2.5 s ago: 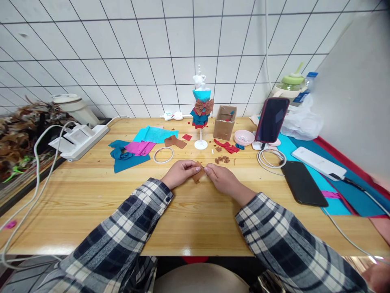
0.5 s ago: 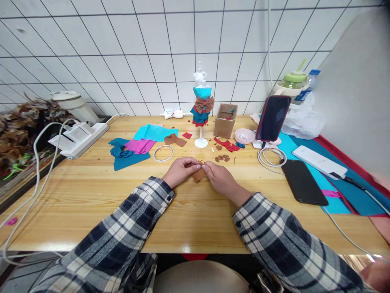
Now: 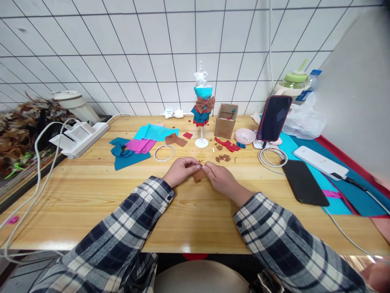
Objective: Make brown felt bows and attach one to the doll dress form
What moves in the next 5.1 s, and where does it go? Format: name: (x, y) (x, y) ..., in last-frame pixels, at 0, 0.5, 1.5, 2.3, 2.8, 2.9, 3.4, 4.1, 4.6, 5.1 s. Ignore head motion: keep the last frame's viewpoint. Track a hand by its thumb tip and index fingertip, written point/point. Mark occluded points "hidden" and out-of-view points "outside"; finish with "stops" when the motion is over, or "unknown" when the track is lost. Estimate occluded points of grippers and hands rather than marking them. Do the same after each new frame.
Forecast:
brown felt piece: (199, 174) (198, 176) (194, 167) (202, 174) stops
black thread snips: hidden hidden (218, 158) (209, 166) stops
thin white tape roll: (165, 153) (165, 153) (165, 153) (165, 152) (202, 164) (203, 164) (195, 162) (195, 164) (194, 164) (199, 165)
left hand: (204, 167)/(202, 168) (204, 168)/(201, 169) (193, 173)/(193, 171) (171, 161)/(170, 156) (200, 169)/(199, 171) (201, 171)/(201, 172) (200, 175)/(205, 169) (200, 177)/(204, 175) stops
right hand: (203, 168)/(206, 174) (203, 167)/(206, 175) (216, 161)/(216, 150) (210, 168)/(207, 168) (209, 168)/(204, 153) (208, 168)/(202, 156) (207, 171)/(205, 158) (203, 173)/(203, 161) (205, 173)/(201, 168) (204, 171)/(199, 165)

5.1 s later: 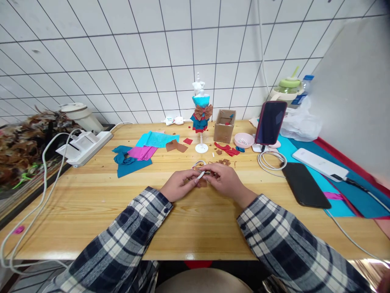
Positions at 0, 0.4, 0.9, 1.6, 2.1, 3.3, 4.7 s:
thin white tape roll: (199, 171) (203, 175) (204, 171) (206, 173) (207, 171) (205, 175) (206, 174)
left hand: (199, 180)/(204, 179) (195, 182)/(197, 190) (201, 180)/(208, 178) (201, 183)/(205, 186) (200, 181)/(207, 182) (201, 184)/(207, 177) (205, 189)/(210, 187)
right hand: (205, 176)/(199, 170) (211, 170)/(205, 164) (213, 167)/(210, 162) (215, 166)/(210, 162) (214, 166)/(211, 156) (212, 167)/(206, 165) (213, 165)/(210, 161)

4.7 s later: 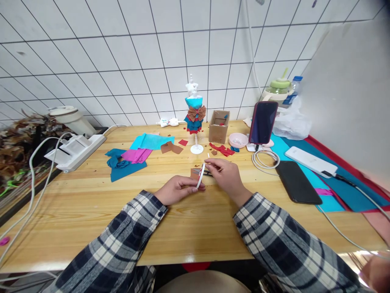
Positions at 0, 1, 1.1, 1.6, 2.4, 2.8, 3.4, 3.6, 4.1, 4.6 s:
thin white tape roll: (200, 176) (189, 169) (189, 169) (189, 170) (188, 166) (186, 166) (170, 164) stops
short white tape strip: hidden hidden hidden hidden hidden (195, 173) (196, 175) (196, 175) (197, 177) (191, 163)
left hand: (200, 190)/(205, 188) (196, 182)/(200, 177) (197, 182)/(200, 177) (197, 183)/(200, 180) (193, 180)/(197, 176) (191, 174)/(190, 181) (176, 167)/(177, 168) (175, 167)/(175, 162) (193, 178)/(194, 179) (188, 169)/(192, 169)
right hand: (207, 166)/(205, 162) (199, 177)/(198, 169) (199, 177)/(198, 168) (200, 179)/(198, 174) (205, 170)/(203, 172) (201, 173)/(200, 176) (209, 167)/(208, 170) (206, 171)/(205, 173) (203, 174)/(203, 176) (212, 163)/(213, 163)

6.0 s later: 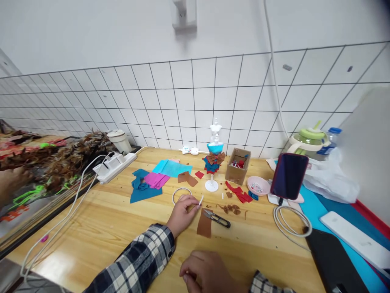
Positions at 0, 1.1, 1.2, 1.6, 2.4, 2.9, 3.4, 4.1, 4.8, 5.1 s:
short white tape strip: (201, 200) (199, 196) (200, 195) (200, 196) (207, 186) (210, 190) (213, 195) (212, 196) (211, 202) (212, 202)
left hand: (199, 205)/(201, 206) (196, 200)/(196, 201) (197, 200)/(196, 200) (198, 201)/(197, 201) (202, 197)/(208, 188) (206, 203)/(217, 201) (208, 203)/(215, 198) (209, 202)/(214, 201) (210, 203)/(212, 204) (211, 204)/(212, 204)
right hand: (189, 279)/(181, 277) (191, 254)/(188, 251) (191, 254)/(188, 251) (188, 254)/(188, 251) (212, 215)/(206, 207) (215, 201)/(215, 197) (215, 200)/(215, 198) (214, 202)/(214, 200) stops

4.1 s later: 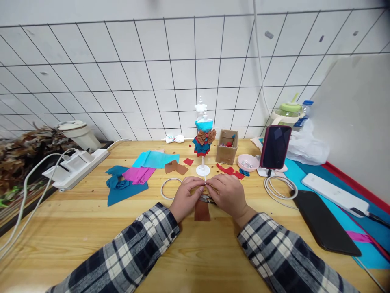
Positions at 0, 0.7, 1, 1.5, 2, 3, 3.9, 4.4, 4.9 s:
short white tape strip: (205, 180) (205, 186) (206, 186) (212, 180) (252, 144) hidden hidden hidden hidden
left hand: (203, 187)/(208, 185) (204, 188)/(206, 189) (205, 188)/(207, 189) (206, 193)/(208, 196) (211, 198)/(212, 201) (213, 197)/(214, 200) (215, 207)/(213, 211) (210, 197)/(211, 197) (216, 201)/(218, 198)
right hand: (208, 185)/(208, 184) (208, 187)/(208, 188) (209, 186)/(208, 187) (217, 179)/(217, 180) (252, 148)/(250, 148) (238, 154)/(238, 141) (216, 206)/(214, 205) (228, 192)/(223, 193) (222, 198)/(219, 198)

